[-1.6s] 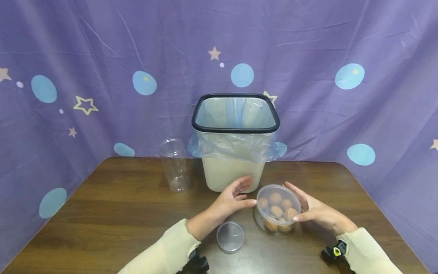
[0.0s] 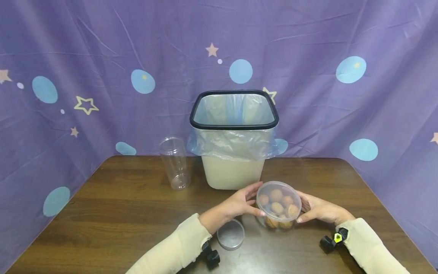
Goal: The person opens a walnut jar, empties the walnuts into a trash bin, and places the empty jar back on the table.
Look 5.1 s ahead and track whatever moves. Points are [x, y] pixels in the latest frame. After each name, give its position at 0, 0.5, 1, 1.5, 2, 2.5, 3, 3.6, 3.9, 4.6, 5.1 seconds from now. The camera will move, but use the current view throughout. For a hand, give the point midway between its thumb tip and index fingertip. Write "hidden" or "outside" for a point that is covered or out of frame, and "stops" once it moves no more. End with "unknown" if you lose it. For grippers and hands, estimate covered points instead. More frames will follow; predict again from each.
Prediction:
clear plastic jar of walnuts: [277, 208] [278, 208] [277, 208] [273, 204] [267, 205] [259, 208] [249, 206] [241, 202] [239, 200] stops
large translucent round lid: [279, 201] [279, 201] [279, 201] [274, 196] [268, 197] [256, 199] [245, 196] [237, 193] stops
left hand: [258, 198] [259, 198] [260, 198] [255, 194] [247, 197] [239, 197] [225, 194] [218, 193] [215, 191] [220, 191] [221, 191]
right hand: [286, 204] [286, 204] [284, 206] [280, 199] [275, 198] [266, 198] [258, 192] [247, 193] [243, 197] [240, 196] [239, 195]

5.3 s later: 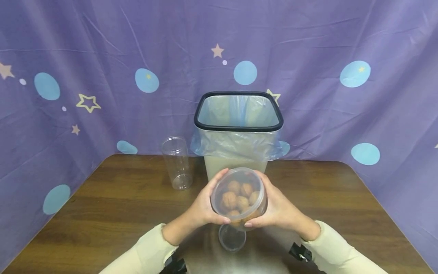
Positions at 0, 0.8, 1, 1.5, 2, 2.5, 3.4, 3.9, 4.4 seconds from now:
clear plastic jar of walnuts: [240, 199] [240, 198] [240, 197] [241, 196] [240, 194] [243, 193] [248, 203] [246, 212] [244, 216]
large translucent round lid: [237, 193] [237, 193] [238, 191] [239, 190] [238, 188] [240, 188] [245, 196] [242, 204] [241, 208]
left hand: [224, 193] [225, 193] [226, 192] [227, 190] [227, 187] [226, 191] [223, 194] [221, 195] [224, 201]
right hand: [241, 197] [239, 198] [239, 196] [239, 195] [237, 194] [242, 193] [249, 200] [247, 206] [247, 208]

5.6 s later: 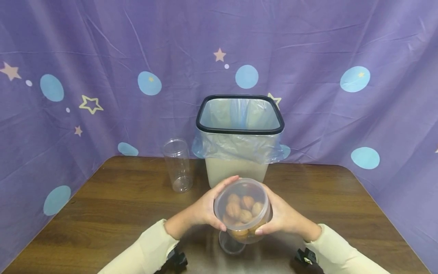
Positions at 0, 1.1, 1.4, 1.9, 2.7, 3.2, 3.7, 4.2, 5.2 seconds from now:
clear plastic jar of walnuts: [244, 212] [243, 204] [243, 202] [241, 199] [242, 197] [247, 201] [244, 211] [240, 217] [241, 214]
large translucent round lid: [241, 204] [240, 198] [239, 196] [238, 193] [239, 192] [244, 195] [240, 204] [235, 209] [235, 206]
left hand: [228, 202] [227, 197] [227, 196] [225, 194] [225, 195] [220, 198] [216, 199] [217, 201] [220, 202]
right hand: [247, 206] [244, 201] [243, 200] [240, 198] [241, 198] [247, 200] [245, 207] [241, 211] [241, 206]

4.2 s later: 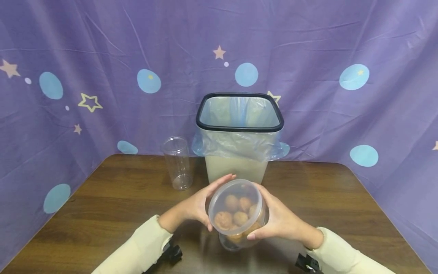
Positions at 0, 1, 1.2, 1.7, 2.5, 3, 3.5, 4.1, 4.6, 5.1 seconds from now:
clear plastic jar of walnuts: [240, 215] [241, 211] [242, 208] [243, 203] [242, 197] [241, 196] [243, 196] [245, 201] [245, 211] [246, 216]
large translucent round lid: [235, 206] [235, 203] [236, 202] [238, 196] [237, 192] [237, 190] [238, 189] [241, 195] [241, 205] [240, 209]
left hand: [217, 199] [220, 200] [221, 198] [221, 194] [223, 192] [223, 191] [222, 192] [216, 192] [220, 199] [222, 203]
right hand: [241, 208] [241, 204] [242, 202] [243, 199] [241, 195] [240, 194] [242, 193] [245, 198] [246, 206] [247, 210]

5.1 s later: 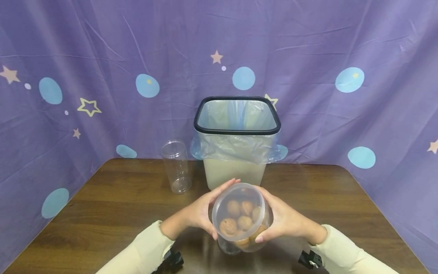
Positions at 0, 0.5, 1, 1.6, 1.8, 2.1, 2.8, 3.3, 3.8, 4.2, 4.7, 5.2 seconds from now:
clear plastic jar of walnuts: [244, 218] [244, 219] [244, 215] [245, 205] [244, 204] [243, 203] [243, 200] [247, 201] [251, 202] [262, 199] [277, 192] [284, 189]
large translucent round lid: [238, 212] [239, 211] [239, 209] [241, 199] [240, 198] [239, 197] [239, 194] [239, 194] [232, 190] [223, 192] [205, 198] [199, 204]
left hand: [220, 205] [221, 206] [222, 204] [223, 198] [223, 198] [223, 197] [225, 195] [225, 195] [219, 191] [210, 195] [192, 199] [187, 204]
right hand: [245, 212] [245, 211] [245, 209] [244, 202] [243, 201] stops

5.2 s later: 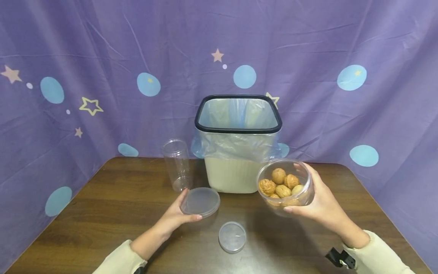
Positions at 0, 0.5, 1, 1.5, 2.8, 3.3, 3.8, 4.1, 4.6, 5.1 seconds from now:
clear plastic jar of walnuts: [285, 187] [298, 176] [312, 161] [316, 148] [313, 116] [311, 108] [301, 100] [299, 95] [293, 92] [285, 91]
left hand: [188, 202] [191, 205] [192, 205] [189, 187] [196, 110] [205, 103] [206, 106] stops
right hand: [286, 185] [300, 177] [314, 162] [317, 147] [314, 114] [312, 103] [302, 97] [301, 93] [295, 90] [288, 89]

